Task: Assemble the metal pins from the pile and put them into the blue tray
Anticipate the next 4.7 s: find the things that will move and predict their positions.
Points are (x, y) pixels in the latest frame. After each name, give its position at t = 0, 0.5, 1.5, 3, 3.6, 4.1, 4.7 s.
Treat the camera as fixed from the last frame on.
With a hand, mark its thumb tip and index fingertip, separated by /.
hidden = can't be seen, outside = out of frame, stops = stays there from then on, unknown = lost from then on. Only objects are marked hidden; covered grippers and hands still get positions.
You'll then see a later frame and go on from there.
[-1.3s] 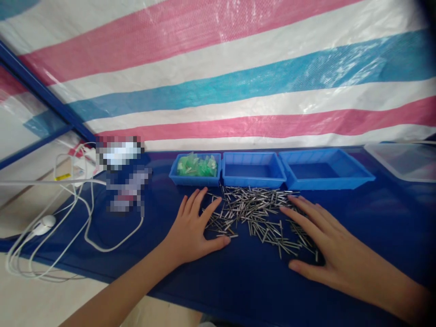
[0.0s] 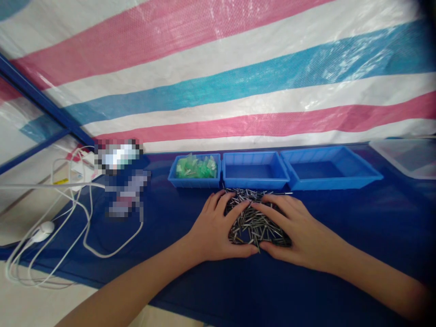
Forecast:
pile of metal pins: (256, 220) (254, 216) (259, 219) (261, 223) (264, 220) (252, 217) (258, 230)
left hand: (257, 254)/(249, 203) (261, 240)/(252, 204) (216, 182)/(217, 180) (263, 282)/(262, 213) (254, 239)/(256, 211) (254, 235)/(251, 214) (269, 216)/(270, 212)
right hand: (265, 242)/(253, 207) (267, 225)/(257, 215) (274, 188)/(266, 181) (276, 253)/(257, 219) (281, 215)/(268, 210) (259, 221)/(252, 218) (273, 211)/(266, 204)

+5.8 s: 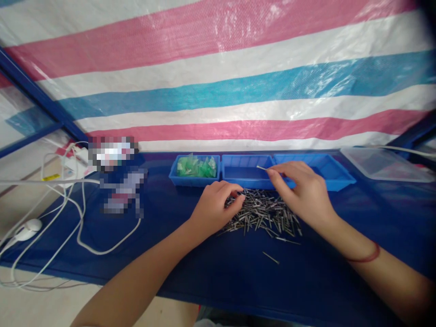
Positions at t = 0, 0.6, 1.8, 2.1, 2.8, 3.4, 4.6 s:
metal pin: hidden hidden (242, 200) (247, 198) (247, 195) (258, 171) (263, 175)
left hand: (242, 199)/(243, 192) (234, 213)/(237, 214) (242, 204)/(240, 206) (246, 202)/(248, 205) (246, 200)/(244, 200) (255, 227)/(253, 221) (245, 201)/(249, 198)
right hand: (270, 176)/(265, 177) (265, 187)/(260, 178) (250, 204)/(248, 202) (251, 202)/(250, 204) (254, 200)/(250, 198) (261, 178)/(262, 170) (252, 202)/(249, 202)

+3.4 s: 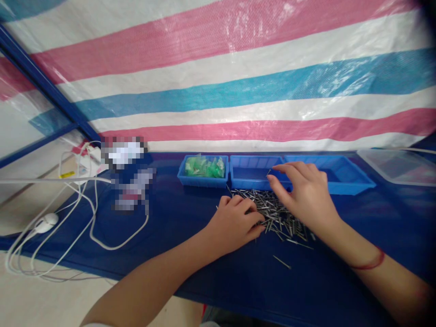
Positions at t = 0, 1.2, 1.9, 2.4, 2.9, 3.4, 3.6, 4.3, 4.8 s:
metal pin: hidden (257, 197) (258, 197) (264, 169) (267, 176) (267, 176) (267, 176) (267, 176) hidden
metal pin: hidden hidden hidden hidden hidden (258, 201) (258, 199) (257, 194) (269, 178)
left hand: (265, 228)/(262, 222) (255, 202)/(259, 198) (258, 203)/(252, 204) (264, 228)/(259, 219) (261, 224)/(255, 222) (261, 207)/(260, 207) (261, 206)/(260, 209) (256, 199)/(258, 197) (261, 213)/(259, 204)
right hand: (271, 179)/(273, 170) (263, 203)/(259, 202) (265, 201)/(260, 200) (272, 175)/(272, 167) (268, 196)/(264, 192) (263, 202)/(260, 203) (266, 200)/(261, 199) (261, 199)/(257, 202) (270, 184)/(271, 183)

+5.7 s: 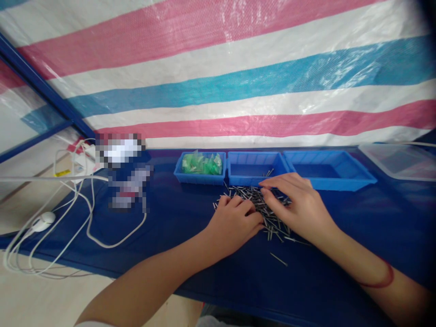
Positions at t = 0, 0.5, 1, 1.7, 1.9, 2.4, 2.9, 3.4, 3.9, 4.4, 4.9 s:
metal pin: hidden hidden (254, 199) (256, 194) (256, 194) (258, 194) (270, 169) hidden hidden hidden hidden
left hand: (264, 227)/(257, 222) (266, 230)/(260, 225) (256, 202)/(257, 203) (253, 198)/(253, 198) (252, 197)/(253, 196) (258, 203)/(256, 201) (260, 217)/(260, 211) (263, 224)/(260, 221) (268, 231)/(261, 230) (257, 203)/(256, 202) (254, 198)/(254, 196)
right hand: (265, 191)/(261, 190) (263, 194)/(258, 196) (258, 201)/(255, 202) (259, 198)/(256, 198) (259, 200)/(253, 202) (259, 200)/(257, 198) (272, 173)/(268, 167) (268, 190)/(263, 181) (265, 197)/(258, 191) (263, 200)/(260, 200) (261, 199)/(254, 195)

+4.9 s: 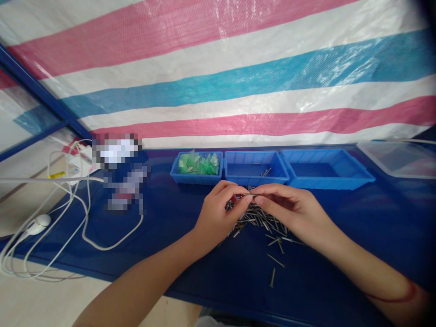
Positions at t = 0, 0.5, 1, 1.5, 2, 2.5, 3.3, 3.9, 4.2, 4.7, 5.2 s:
metal pin: (249, 194) (250, 194) (265, 164) (254, 165) (254, 165) (254, 165) hidden hidden hidden hidden hidden
metal pin: hidden hidden hidden hidden (250, 194) (251, 195) (262, 169) hidden hidden hidden hidden
left hand: (250, 199)/(250, 197) (248, 199)/(250, 197) (263, 221)/(265, 215) (277, 244)/(271, 240) (249, 200)/(248, 194) (249, 198)/(249, 197) (266, 228)/(270, 216) (276, 246)/(273, 243) (275, 241)/(271, 237) (251, 202)/(258, 202) (254, 203)/(255, 200)
right hand: (256, 200)/(250, 196) (256, 198)/(253, 196) (267, 173)/(263, 169) (264, 193)/(258, 189) (254, 201)/(248, 207) (252, 201)/(250, 210) (265, 175)/(267, 171) (265, 190)/(260, 187) (265, 192)/(260, 190) (255, 200)/(248, 205) (256, 198)/(254, 198)

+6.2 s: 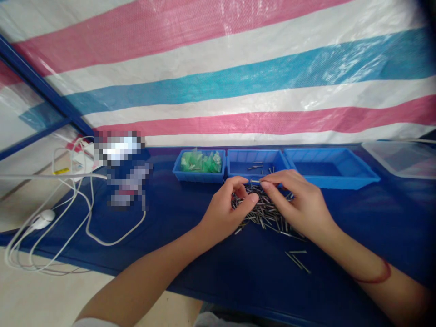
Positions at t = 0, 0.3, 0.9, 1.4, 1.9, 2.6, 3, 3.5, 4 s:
metal pin: (254, 182) (263, 166) hidden hidden hidden hidden hidden hidden hidden
left hand: (256, 198)/(251, 187) (294, 263)/(301, 251) (287, 257)/(290, 264) (274, 234)/(272, 235) (252, 198)/(253, 191) (256, 198)/(253, 195) (256, 198)/(256, 200) (275, 239)/(273, 224) (271, 233)/(266, 229)
right hand: (265, 187)/(261, 187) (265, 175)/(268, 165) (263, 187)/(261, 179) (264, 191)/(260, 183) (256, 201)/(248, 200) (257, 198)/(252, 203) (259, 200)/(259, 202) (266, 174)/(271, 166) (264, 190)/(261, 187)

